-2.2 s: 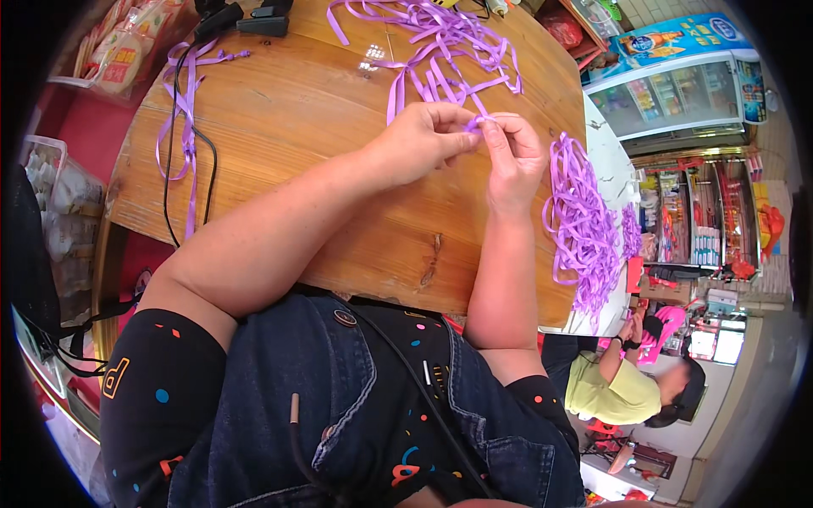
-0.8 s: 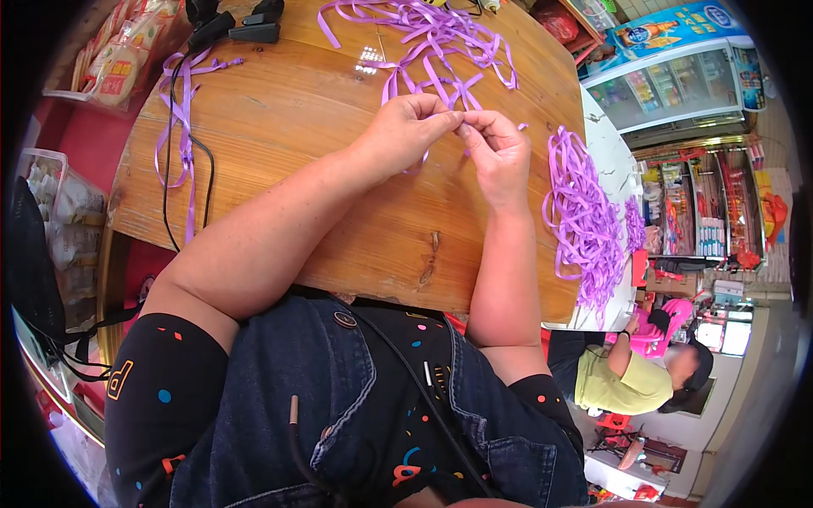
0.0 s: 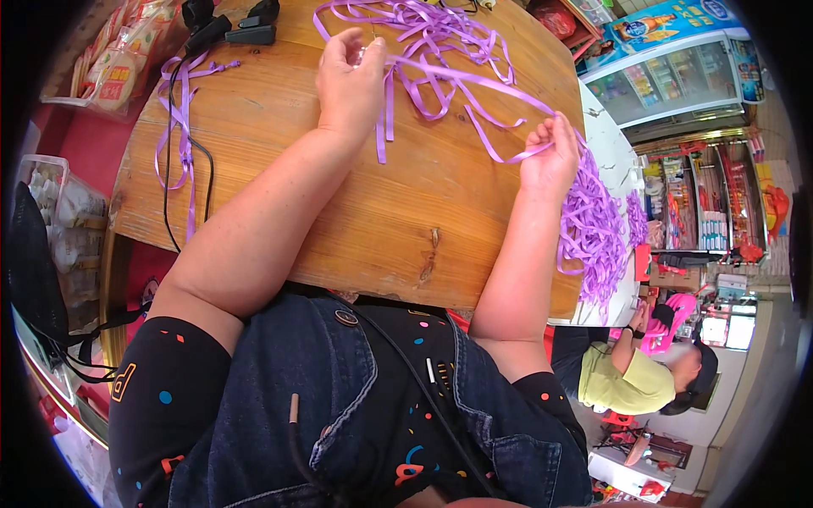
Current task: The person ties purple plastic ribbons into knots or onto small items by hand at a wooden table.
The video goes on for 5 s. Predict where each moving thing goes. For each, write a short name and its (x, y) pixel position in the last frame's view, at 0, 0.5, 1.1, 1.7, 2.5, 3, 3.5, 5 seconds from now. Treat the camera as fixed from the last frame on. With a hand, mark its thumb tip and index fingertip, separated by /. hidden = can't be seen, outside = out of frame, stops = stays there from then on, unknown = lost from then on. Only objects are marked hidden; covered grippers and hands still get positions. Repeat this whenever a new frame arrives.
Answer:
purple ribbon: (457, 76) (460, 106) (453, 104) (447, 113) (448, 117) (446, 117) (445, 117) (455, 119)
left hand: (374, 39)/(379, 48) (438, 98)/(435, 105) (436, 83)/(430, 68) (456, 120)/(457, 116) (449, 113)/(446, 121) (449, 122)/(444, 124) (442, 121)/(440, 122) (459, 119)/(460, 124)
right hand: (562, 119)/(557, 113) (487, 119)/(483, 112) (482, 110)/(473, 105) (457, 120)/(450, 115) (455, 125)/(452, 114) (462, 120)/(458, 116) stops

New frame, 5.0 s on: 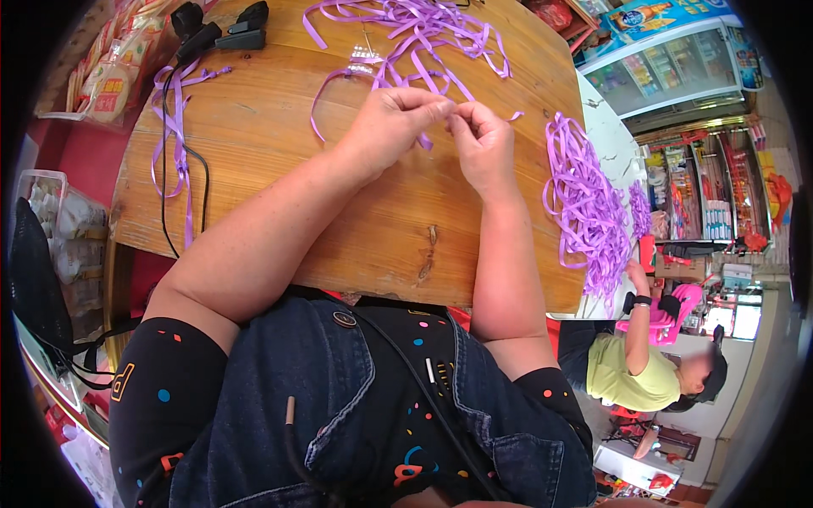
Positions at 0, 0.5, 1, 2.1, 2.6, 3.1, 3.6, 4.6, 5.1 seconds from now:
left hand: (452, 114)/(454, 119) (438, 124)/(432, 126) (437, 123)/(433, 123) (440, 109)/(442, 110) (443, 111)/(439, 113) (442, 113)/(436, 116) (440, 107)/(441, 111) (442, 98)/(440, 108) (436, 97)/(435, 104)

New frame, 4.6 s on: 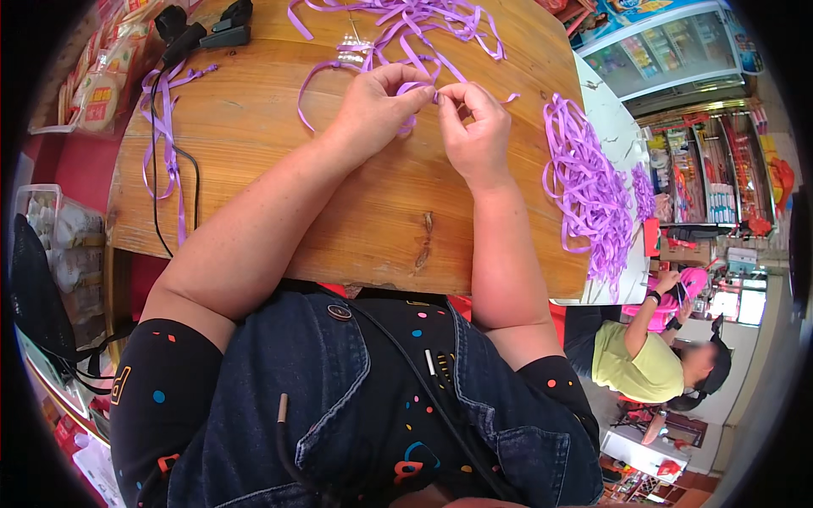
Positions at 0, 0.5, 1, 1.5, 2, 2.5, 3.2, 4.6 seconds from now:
left hand: (431, 81)/(429, 92) (425, 81)/(424, 88) (428, 92)/(425, 97) (425, 94)/(421, 102) (428, 94)/(426, 98) (428, 95)/(426, 98) (423, 89)/(424, 95) (414, 95)/(418, 102)
right hand: (445, 97)/(444, 96) (446, 95)/(447, 94) (443, 96)/(443, 96) (438, 97)/(440, 94) (440, 97)/(442, 96) (442, 97)/(443, 96) (444, 94)/(442, 90) (429, 100)/(427, 92)

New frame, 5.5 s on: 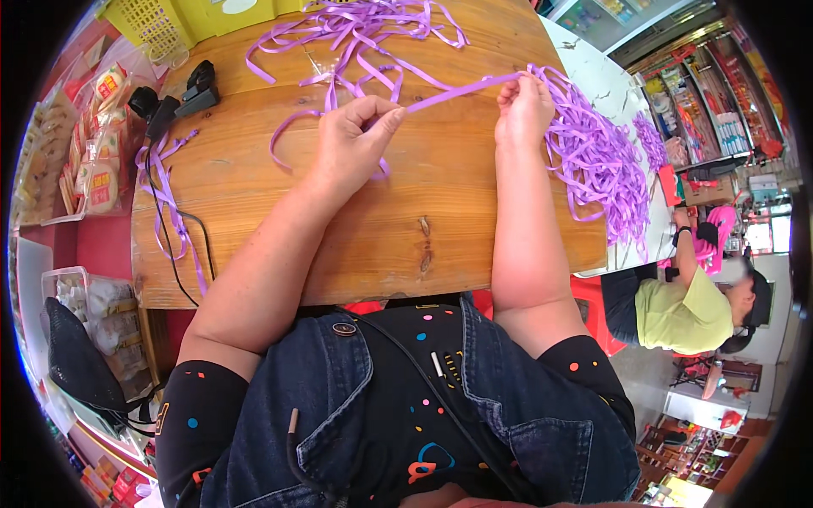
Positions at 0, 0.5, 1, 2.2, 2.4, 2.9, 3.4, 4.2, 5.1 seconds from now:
purple ribbon: (419, 105) (406, 86) (384, 93) (397, 103) (398, 100) (373, 88) (391, 104) stops
left hand: (401, 112)/(397, 118) (364, 97)/(376, 86) (361, 92)/(366, 63) (396, 109)/(397, 92) (387, 103)/(391, 105) (341, 75)/(338, 65) (389, 108)/(391, 108) (387, 106)/(389, 111) (393, 110)/(393, 118)
right hand: (522, 74)/(520, 72) (531, 82)/(530, 77) (411, 95)/(406, 82) (412, 101)/(404, 94) (419, 98)/(410, 92) (430, 94)/(423, 90) (400, 105)/(393, 101) (399, 109)/(395, 105) (404, 107)/(401, 108)

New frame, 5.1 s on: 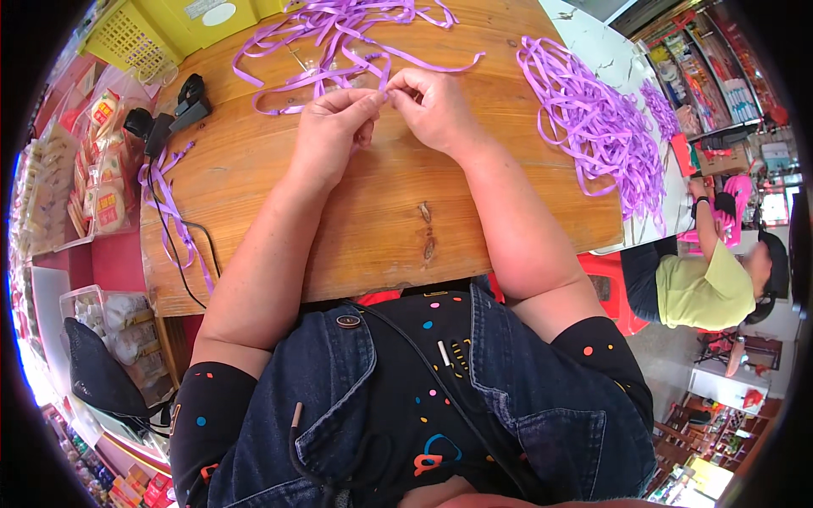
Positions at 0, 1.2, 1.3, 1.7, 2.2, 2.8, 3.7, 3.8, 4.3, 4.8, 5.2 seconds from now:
purple ribbon: (384, 91) (364, 94) (368, 94) (372, 97) (371, 95) (377, 87) stops
left hand: (380, 97)/(382, 105) (355, 86)/(367, 91) (361, 89)/(368, 93) (368, 98)/(373, 103) (377, 100)/(374, 104) (376, 91)/(377, 95) (373, 91)/(375, 101) (373, 90)/(374, 101) stops
right hand: (394, 93)/(391, 94) (377, 101)/(377, 100) (383, 97)/(383, 98) (385, 97)/(385, 95) (385, 100)/(384, 102) (388, 90)/(383, 98) stops

